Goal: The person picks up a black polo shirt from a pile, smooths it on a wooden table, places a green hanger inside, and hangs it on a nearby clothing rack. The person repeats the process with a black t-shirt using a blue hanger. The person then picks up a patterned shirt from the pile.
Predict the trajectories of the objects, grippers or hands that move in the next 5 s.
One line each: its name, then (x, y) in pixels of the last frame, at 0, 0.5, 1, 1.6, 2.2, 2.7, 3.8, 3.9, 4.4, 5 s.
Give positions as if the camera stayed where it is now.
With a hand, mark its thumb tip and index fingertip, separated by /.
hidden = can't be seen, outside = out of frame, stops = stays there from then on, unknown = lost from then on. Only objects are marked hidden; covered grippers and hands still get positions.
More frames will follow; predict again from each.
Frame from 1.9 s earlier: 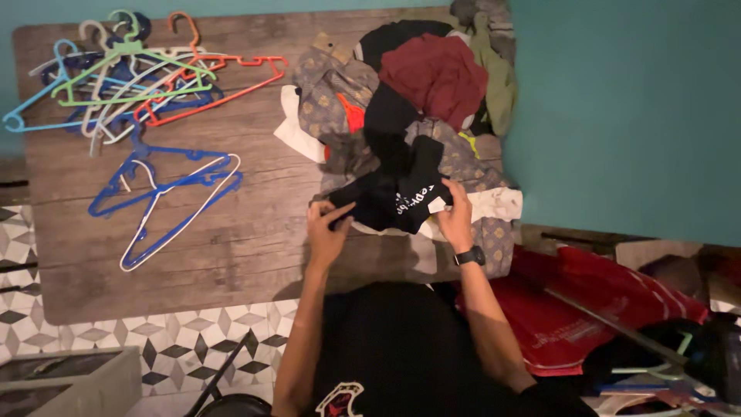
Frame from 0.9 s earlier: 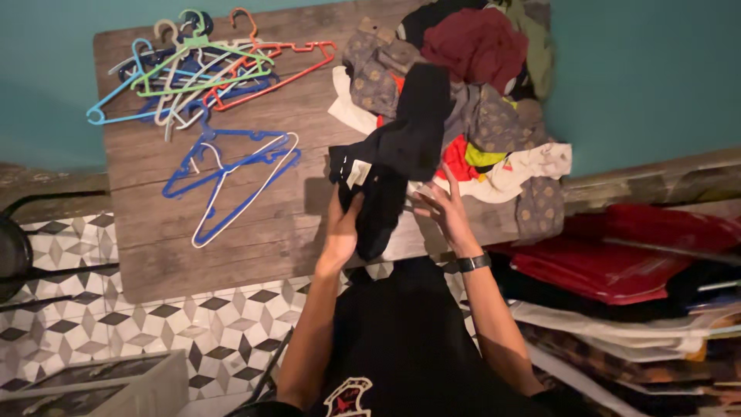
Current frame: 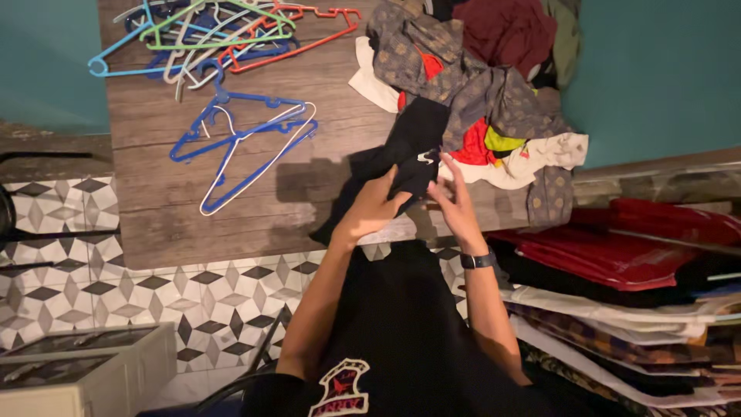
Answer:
black t-shirt with red logo: (394, 162) (413, 163) (395, 172) (403, 177) (426, 171) (393, 199) (371, 125) (371, 128) (373, 147) (378, 146)
left hand: (410, 196)/(395, 165) (374, 186)/(368, 163) (356, 148)/(354, 144) (348, 166)/(351, 150) (410, 186)/(412, 171) (379, 189)/(380, 178) (352, 141)/(322, 109) (357, 183)/(322, 154) (353, 213)/(322, 202) (355, 216)/(350, 209)
right hand: (431, 187)/(443, 158) (474, 155)/(490, 137) (456, 156)/(489, 126) (466, 156)/(464, 152) (496, 145)/(502, 141) (465, 149)/(468, 147) (407, 101)/(423, 81) (414, 146)/(428, 131) (399, 224)/(412, 208) (427, 209)/(422, 214)

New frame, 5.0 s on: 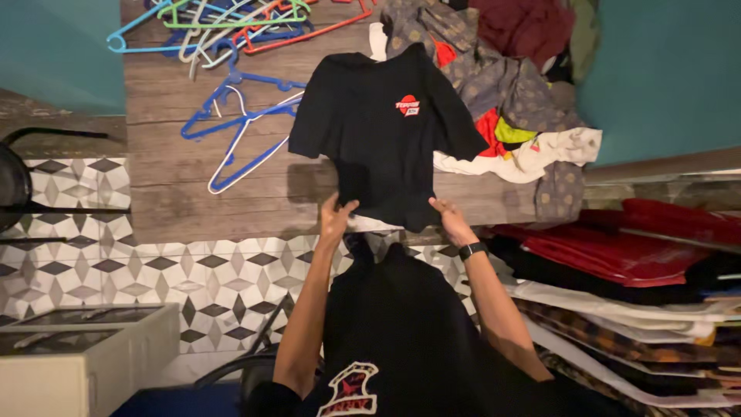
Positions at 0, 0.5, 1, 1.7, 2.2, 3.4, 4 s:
left hand: (359, 202)/(354, 195) (374, 212)/(361, 192) (387, 216)/(362, 205) (399, 217)/(380, 212) (344, 244)/(331, 244) (318, 166)/(301, 162) (283, 130)/(277, 131)
right hand: (431, 199)/(426, 204) (420, 234)/(417, 233) (439, 228)/(421, 242) (425, 252)/(425, 244) (463, 230)/(466, 219) (470, 126)/(497, 100) (398, 174)/(431, 147)

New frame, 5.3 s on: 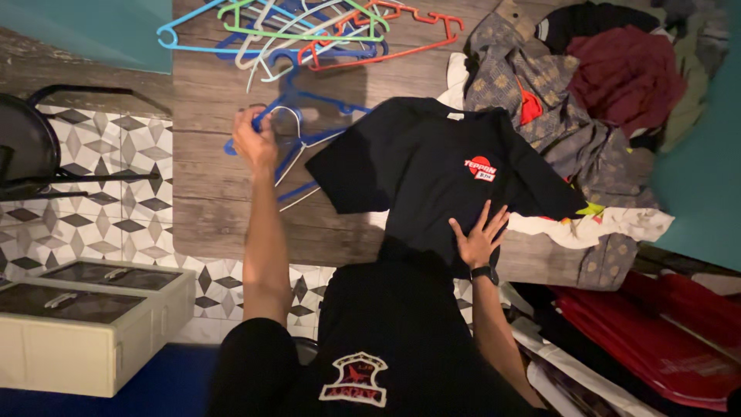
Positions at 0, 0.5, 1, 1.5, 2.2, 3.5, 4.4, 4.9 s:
blue plastic hanger: (298, 115) (252, 120) (424, 235) (473, 278) (534, 302) (578, 182) (510, 98) (447, 132)
left hand: (268, 115)/(263, 110) (216, 142)/(205, 135) (391, 227)/(390, 219) (443, 265)/(448, 256) (483, 291)/(482, 276) (494, 135)/(488, 110) (487, 176)/(485, 150) (488, 192)/(487, 175)
right hand: (451, 221)/(491, 202) (452, 223)/(492, 202) (457, 248)/(467, 223) (488, 285)/(492, 272) (549, 300)/(551, 296) (602, 197)/(609, 190) (543, 133)/(550, 120) (484, 145)/(485, 133)

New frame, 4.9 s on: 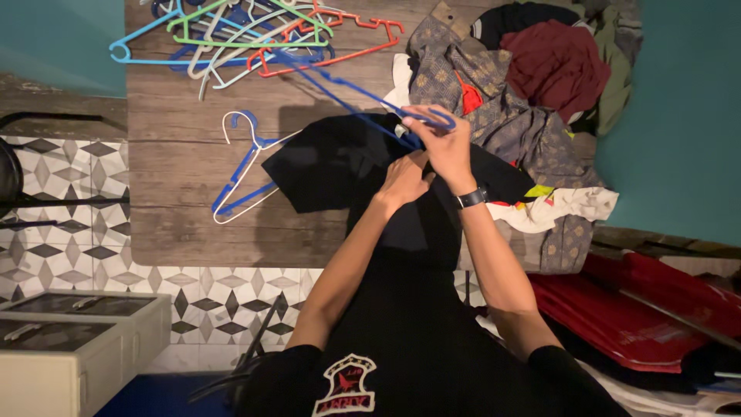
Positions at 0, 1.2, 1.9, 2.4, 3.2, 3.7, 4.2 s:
black t-shirt with red logo: (388, 185) (399, 200) (402, 205) (400, 207) (394, 211) (407, 210) (402, 208)
blue plastic hanger: (376, 114) (408, 156) (432, 175) (435, 185) (435, 190) (443, 169) (446, 171)
left hand: (432, 176)/(429, 159) (395, 181)/(385, 181) (362, 149)/(364, 143) (353, 140)/(355, 146) (367, 152)/(357, 148) (388, 175)/(382, 171) (385, 168)/(388, 145)
right hand: (407, 121)/(407, 110) (436, 165)/(436, 155) (457, 181)/(457, 180) (460, 195)/(459, 193) (452, 199)/(453, 191) (460, 175)/(467, 167) (459, 176)/(460, 170)

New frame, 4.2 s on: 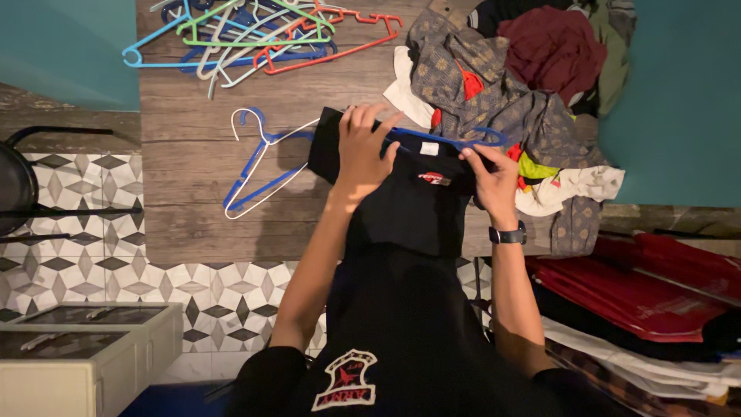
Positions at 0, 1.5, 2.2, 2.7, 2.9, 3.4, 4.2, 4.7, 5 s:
blue plastic hanger: (454, 145) (435, 132) (488, 141) (494, 147) (485, 146) (462, 141) (433, 127) (438, 134) (445, 141)
left hand: (395, 143)/(397, 119) (385, 131)/(388, 123) (366, 127)/(366, 112) (367, 120)/(368, 112) (363, 114)/(362, 106) (406, 134)/(405, 121) (374, 130)/(366, 125) (375, 132)/(373, 123) (381, 135)/(378, 128)
right hand: (466, 152)/(466, 147) (508, 156)/(521, 147) (514, 164)/(524, 158) (518, 168)/(524, 159) (510, 167)/(520, 157) (496, 160)/(508, 147) (551, 178)/(562, 155) (513, 172)/(523, 160) (497, 170)/(508, 160)

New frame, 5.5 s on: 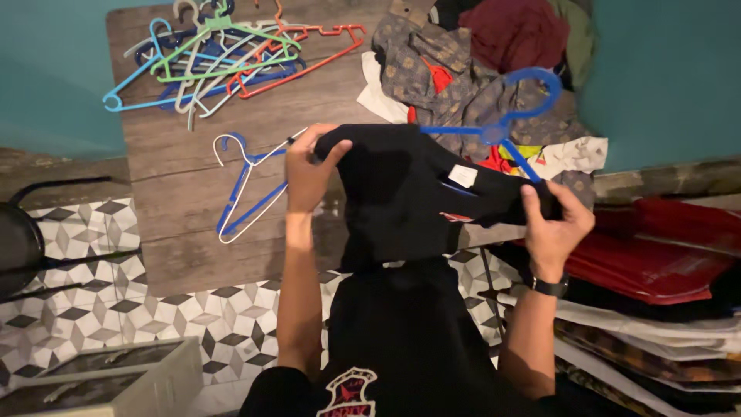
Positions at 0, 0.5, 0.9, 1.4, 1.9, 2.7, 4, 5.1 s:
black t-shirt with red logo: (411, 195) (488, 213) (542, 276) (592, 354) (604, 374) outside outside outside
blue plastic hanger: (482, 148) (598, 199) (607, 276) (633, 350) (644, 382) outside outside outside
left hand: (350, 142)/(341, 133) (373, 191)/(367, 185) (407, 221)/(394, 197) (558, 309)/(551, 297) (586, 325)/(577, 310) (538, 373)/(537, 358) outside outside
right hand: (526, 188)/(540, 184) (640, 250)/(653, 248) (657, 322)/(674, 323) (668, 394)/(686, 397) outside outside outside outside

